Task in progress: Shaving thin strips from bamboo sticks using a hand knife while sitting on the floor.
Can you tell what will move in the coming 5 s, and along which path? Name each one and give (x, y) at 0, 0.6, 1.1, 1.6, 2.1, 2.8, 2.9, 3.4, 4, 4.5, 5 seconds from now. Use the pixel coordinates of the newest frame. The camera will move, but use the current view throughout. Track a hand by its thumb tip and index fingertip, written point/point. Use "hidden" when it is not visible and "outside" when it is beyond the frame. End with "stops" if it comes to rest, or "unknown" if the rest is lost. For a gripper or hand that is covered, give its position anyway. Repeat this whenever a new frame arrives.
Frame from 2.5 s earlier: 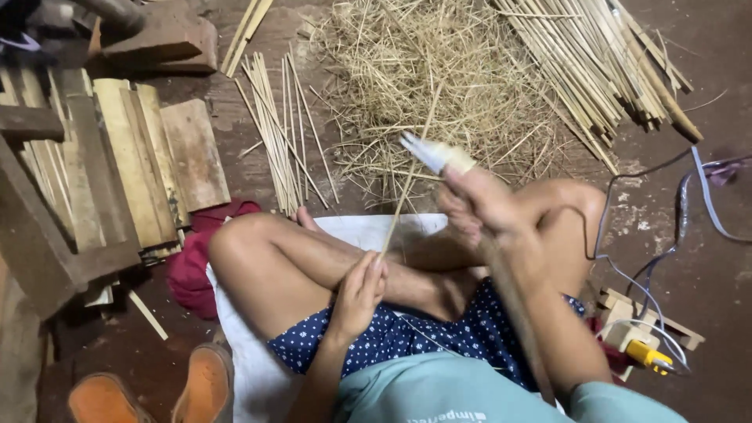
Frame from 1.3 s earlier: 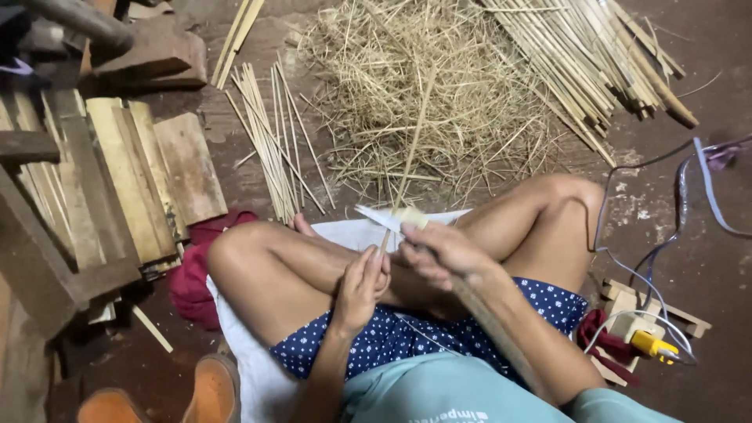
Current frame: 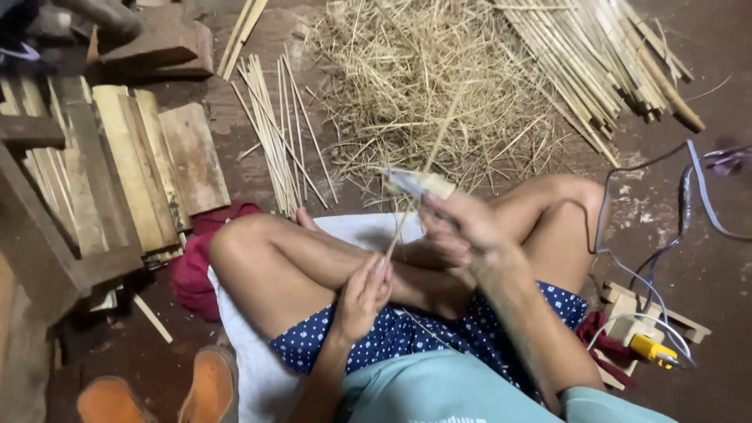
long-handled knife: (479, 270) (456, 302) (497, 238) (511, 228) (474, 270) (459, 303) (460, 303) (518, 221) (475, 280) (465, 291) (521, 228)
thin bamboo stick: (423, 176) (404, 145) (405, 205) (383, 197) (416, 173) (410, 156) (410, 159) (387, 203) (419, 164) (414, 164) (423, 212)
left hand: (380, 260)/(391, 282) (376, 244)/(389, 258) (370, 280)/(380, 293) (356, 281)/(369, 289) (373, 258)/(386, 279) (382, 247)/(395, 265) (378, 250)/(393, 271) (363, 288)/(375, 303) (378, 250)/(394, 273) (387, 256)/(401, 270) (385, 293)/(389, 310)
right hand: (426, 186)/(446, 228) (398, 237)/(410, 269) (455, 143)/(467, 174) (487, 131)/(472, 117) (427, 195)/(444, 233) (405, 242)/(412, 267) (408, 241)/(409, 261) (499, 109)/(484, 92) (426, 203)/(436, 241) (415, 225)/(434, 260) (502, 120)/(483, 108)

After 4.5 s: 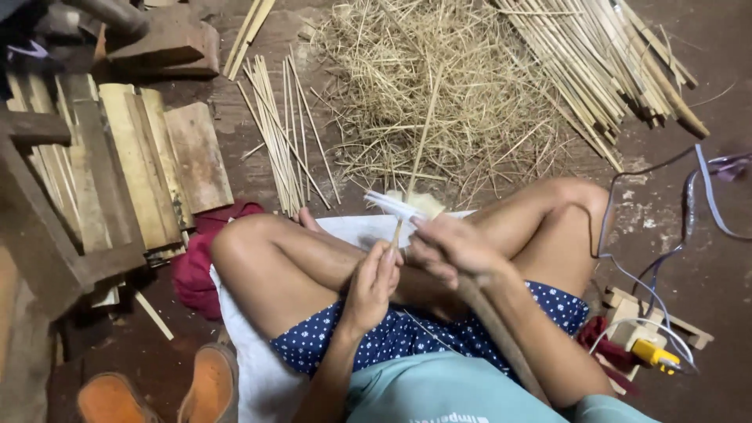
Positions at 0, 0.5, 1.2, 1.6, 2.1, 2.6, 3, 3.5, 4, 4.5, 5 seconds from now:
long-handled knife: (468, 288) (527, 226) (502, 246) (503, 242) (511, 245) (466, 301) (536, 221) (471, 290) (468, 295) (528, 230) (508, 236)
thin bamboo stick: (418, 159) (426, 208) (432, 188) (396, 174) (423, 204) (424, 146) (423, 203) (426, 150) (416, 153) (409, 195) (427, 188)
left hand: (389, 251)/(403, 265) (386, 289)/(390, 306) (386, 265)/(393, 284) (367, 258)/(382, 275) (383, 269)/(392, 287) (390, 243)/(402, 260) (378, 281)/(392, 304) (385, 241)/(398, 264) (382, 250)/(395, 265) (375, 270)/(383, 291) (389, 263)/(394, 280)
right hand: (418, 220)/(437, 256) (510, 114)/(491, 102) (460, 164)/(434, 151) (473, 140)/(476, 176) (472, 154)/(449, 145) (410, 230)/(422, 267) (518, 98)/(499, 84) (413, 223)/(434, 257) (411, 228)/(426, 260) (495, 117)/(489, 135) (468, 145)/(449, 136)

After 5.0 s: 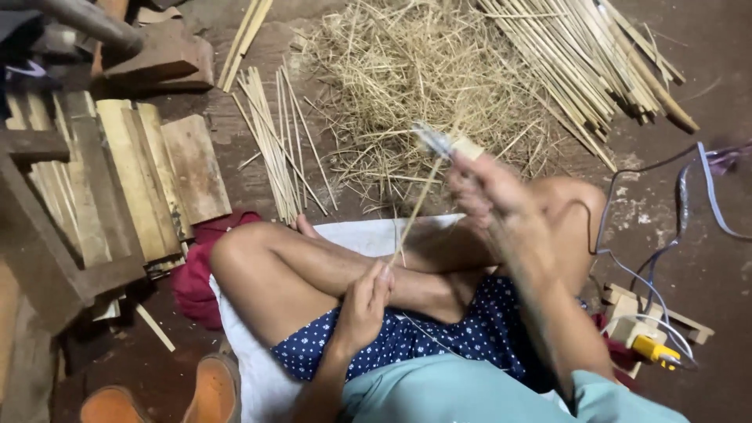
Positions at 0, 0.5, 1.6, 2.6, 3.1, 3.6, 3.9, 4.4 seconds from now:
long-handled knife: (501, 241) (465, 306) (548, 216) (466, 307) (524, 225) (489, 269) (516, 239) (471, 278)
thin bamboo stick: (421, 197) (413, 169) (410, 216) (415, 162) (405, 207) (427, 181) (413, 196) (420, 175)
left hand: (386, 272)/(392, 288) (385, 256)/(395, 276) (376, 297)/(387, 319) (388, 253)/(401, 267) (374, 283)/(385, 300) (387, 263)/(400, 286) (380, 278)/(391, 294) (381, 262)/(395, 286)
right hand: (457, 154)/(439, 146) (406, 248)/(405, 272) (521, 90)/(525, 124) (409, 245)/(432, 275) (509, 111)/(503, 124) (443, 179)/(457, 216) (487, 141)/(467, 127) (418, 210)/(439, 244)

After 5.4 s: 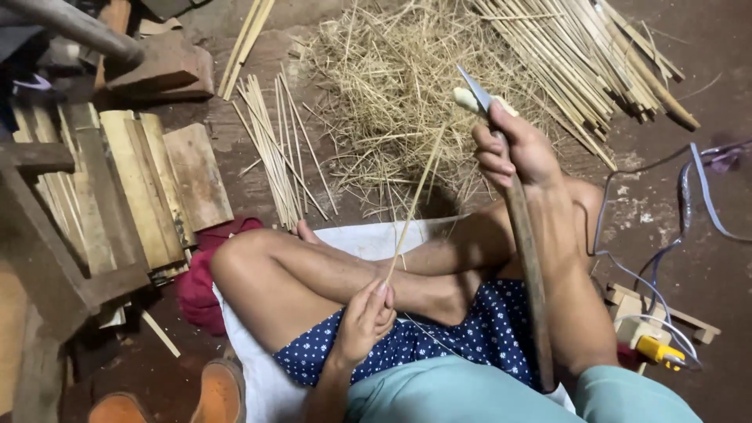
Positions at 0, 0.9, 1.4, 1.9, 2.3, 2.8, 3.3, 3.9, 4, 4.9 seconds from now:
long-handled knife: (518, 216) (520, 195) (514, 224) (531, 245) (555, 252) (501, 296) (486, 272) (500, 316) (484, 310) (481, 310)
thin bamboo stick: (415, 202) (405, 203) (440, 229) (455, 238) (454, 265) (347, 240) (351, 98) (441, 154) (446, 158) (429, 173)
left hand: (383, 287)/(390, 303) (373, 289)/(386, 300) (396, 303)/(405, 303) (388, 323)/(408, 312) (398, 328)/(410, 312) (382, 236)/(382, 206) (363, 200)/(383, 199) (411, 244)/(428, 247) (411, 248)/(430, 257) (391, 260)/(405, 259)
right hand: (495, 103)/(466, 93) (505, 95)/(494, 75) (493, 163)/(525, 85) (524, 190)/(542, 113) (545, 195)/(575, 128) (513, 193)/(507, 187) (515, 188)/(496, 200) (443, 212)/(467, 267) (435, 238)/(414, 256) (422, 240)/(415, 263)

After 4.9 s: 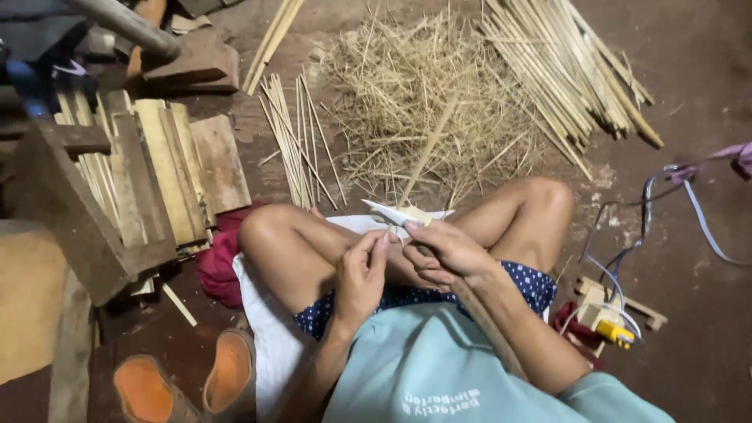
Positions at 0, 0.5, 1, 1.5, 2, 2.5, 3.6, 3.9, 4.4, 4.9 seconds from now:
long-handled knife: (463, 289) (531, 236) (470, 280) (477, 262) (522, 221) (481, 247) (493, 233) (515, 212) (476, 262) (469, 289)
thin bamboo stick: (423, 162) (397, 207) (420, 181) (409, 173) (400, 211) (418, 194) (414, 204) (391, 189) (423, 169) (417, 158)
left hand: (384, 239)/(397, 240) (362, 276)/(375, 277) (378, 251)/(393, 256) (375, 251)/(391, 254) (369, 283)/(381, 282) (377, 263)/(395, 266) (381, 263)/(399, 272) (365, 259)/(378, 275) (381, 244)/(401, 256) (381, 238)/(401, 248)
right hand: (413, 224)/(406, 245) (509, 142)/(483, 121) (429, 225)/(423, 238) (433, 200)/(405, 183) (500, 125)/(472, 98) (441, 161)/(449, 193) (457, 143)/(457, 162) (501, 114)/(497, 134) (433, 194)/(404, 175) (413, 214)/(439, 255)

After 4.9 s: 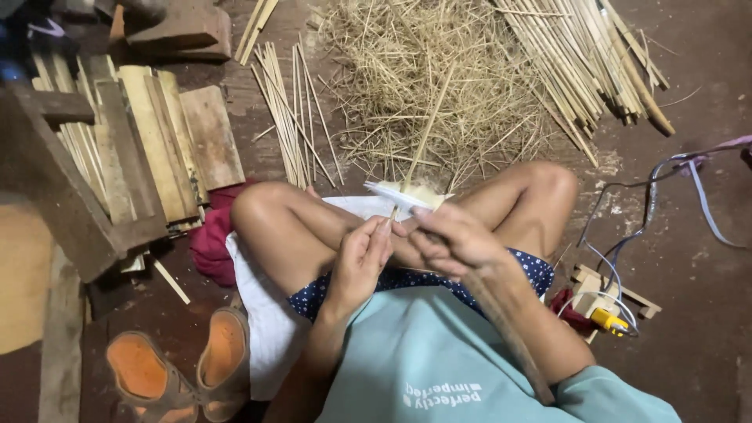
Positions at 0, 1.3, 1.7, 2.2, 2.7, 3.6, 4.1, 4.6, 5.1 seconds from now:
long-handled knife: (475, 282) (517, 226) (467, 276) (481, 252) (543, 188) (484, 253) (469, 283) (503, 245) (476, 265)
thin bamboo stick: (424, 139) (412, 181) (422, 148) (412, 156) (410, 181) (428, 157) (426, 141) (411, 159) (432, 136)
left hand: (384, 224)/(404, 235) (380, 245)/(397, 255) (378, 232)/(396, 245) (382, 230)/(400, 239) (374, 257)/(394, 266) (387, 238)/(403, 252) (393, 230)/(406, 240) (383, 237)/(398, 243) (394, 223)/(411, 232)
right hand: (419, 202)/(445, 246) (492, 138)/(473, 119) (414, 211)/(394, 223) (444, 168)/(444, 183) (544, 62)/(537, 90) (442, 168)/(433, 194) (417, 207)/(437, 252) (474, 144)/(485, 196) (429, 180)/(439, 223)

